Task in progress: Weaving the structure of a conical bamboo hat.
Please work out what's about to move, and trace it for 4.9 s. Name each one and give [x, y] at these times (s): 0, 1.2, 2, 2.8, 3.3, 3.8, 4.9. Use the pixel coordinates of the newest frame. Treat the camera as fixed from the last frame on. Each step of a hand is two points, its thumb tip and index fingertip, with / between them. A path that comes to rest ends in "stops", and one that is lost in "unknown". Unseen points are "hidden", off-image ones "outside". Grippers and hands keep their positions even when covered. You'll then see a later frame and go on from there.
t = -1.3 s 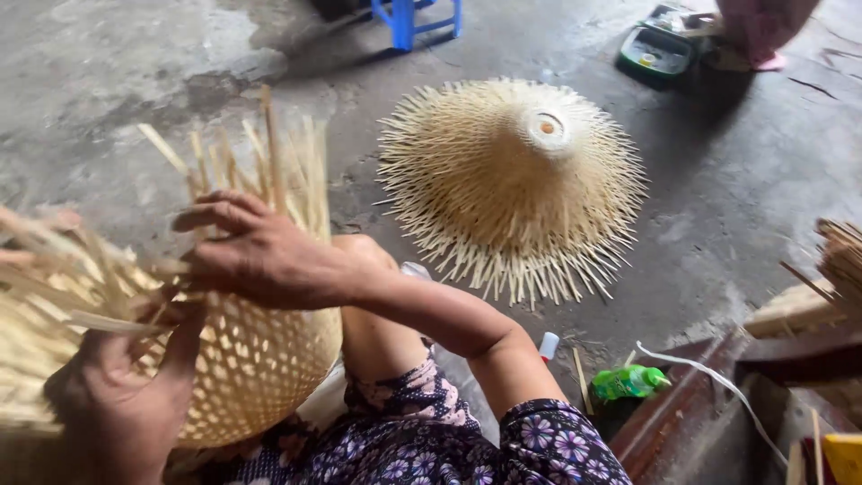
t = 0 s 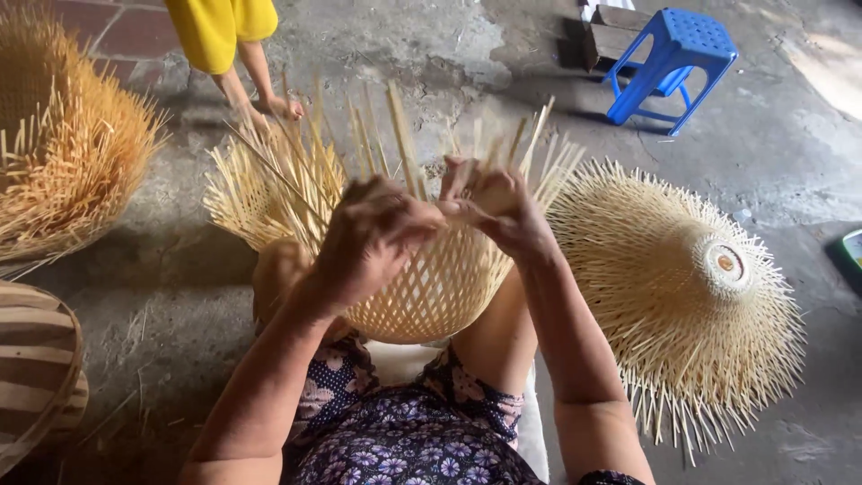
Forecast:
partly woven bamboo hat with long loose strips: [418, 256] [410, 258] [396, 253] [401, 245] [421, 258] [424, 256] [399, 256]
left hand: [429, 223]/[441, 220] [409, 218]/[401, 212] [397, 220]/[386, 213] [400, 209]/[388, 208] [425, 248]/[437, 230] [442, 226]/[429, 201] [383, 228]/[363, 201]
right hand: [444, 210]/[445, 184] [414, 208]/[418, 195] [402, 204]/[403, 195] [417, 185]/[422, 180] [446, 213]/[442, 197] [456, 216]/[455, 210] [466, 197]/[469, 190]

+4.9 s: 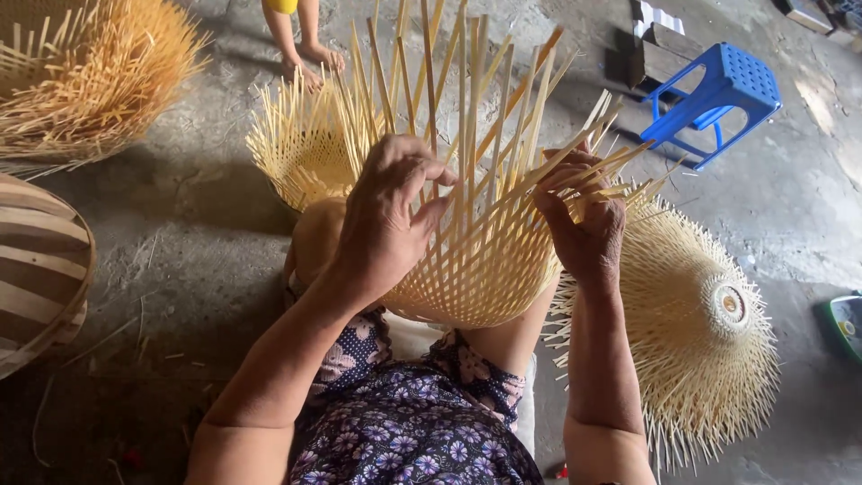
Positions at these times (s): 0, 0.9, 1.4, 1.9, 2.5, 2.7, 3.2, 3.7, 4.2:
partly woven bamboo hat with long loose strips: [461, 236] [455, 237] [464, 239] [468, 238] [481, 242] [478, 241] [482, 250] [482, 244] [458, 239]
left hand: [452, 204]/[450, 172] [449, 211]/[435, 192] [455, 216]/[445, 176] [451, 240]/[441, 224] [481, 232]/[478, 186] [478, 226]/[476, 198] [492, 235]/[485, 228] [471, 236]/[462, 203] [483, 286]/[461, 232]
right hand: [538, 192]/[544, 186] [539, 189]/[544, 183] [539, 191]/[545, 186] [538, 195]/[544, 186] [530, 195]/[533, 186] [526, 197]/[530, 191] [511, 213]/[523, 161] [513, 192]/[524, 179] [505, 194]/[514, 182]

